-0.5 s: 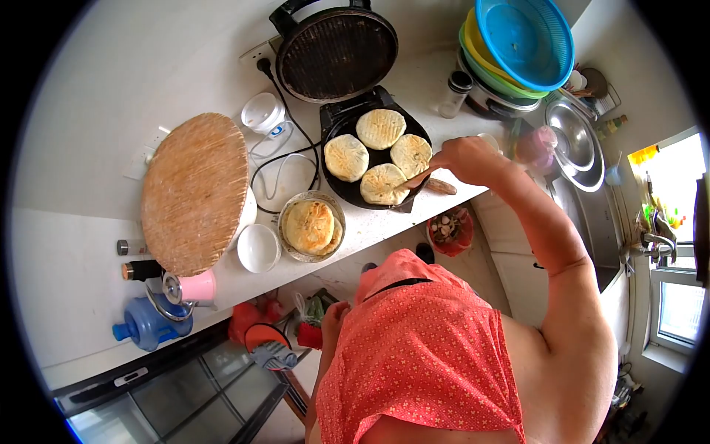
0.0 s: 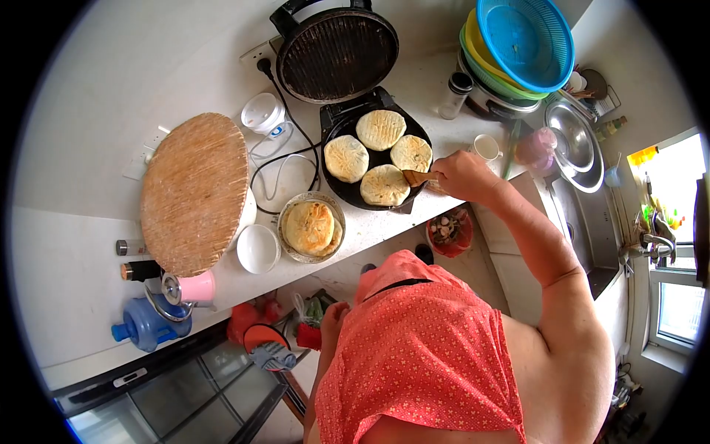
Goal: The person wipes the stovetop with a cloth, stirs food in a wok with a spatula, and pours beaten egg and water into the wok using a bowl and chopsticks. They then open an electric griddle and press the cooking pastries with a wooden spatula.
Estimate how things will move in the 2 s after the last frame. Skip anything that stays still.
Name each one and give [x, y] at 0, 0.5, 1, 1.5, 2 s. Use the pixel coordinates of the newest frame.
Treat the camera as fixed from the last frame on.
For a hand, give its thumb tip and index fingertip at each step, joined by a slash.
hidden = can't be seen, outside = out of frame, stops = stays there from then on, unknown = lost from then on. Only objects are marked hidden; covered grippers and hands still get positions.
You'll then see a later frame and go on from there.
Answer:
wooden spatula: [425, 176] [405, 170] [388, 191] [417, 177] [444, 160]
left hand: [346, 311]/[344, 306] [345, 313]/[343, 307] [349, 314]/[346, 307] [350, 312]/[348, 307] [369, 300]/[367, 295]
right hand: [443, 175]/[443, 177] [425, 173]/[416, 169] [414, 190]/[407, 189] [445, 185]/[437, 182] [464, 180]/[458, 175]

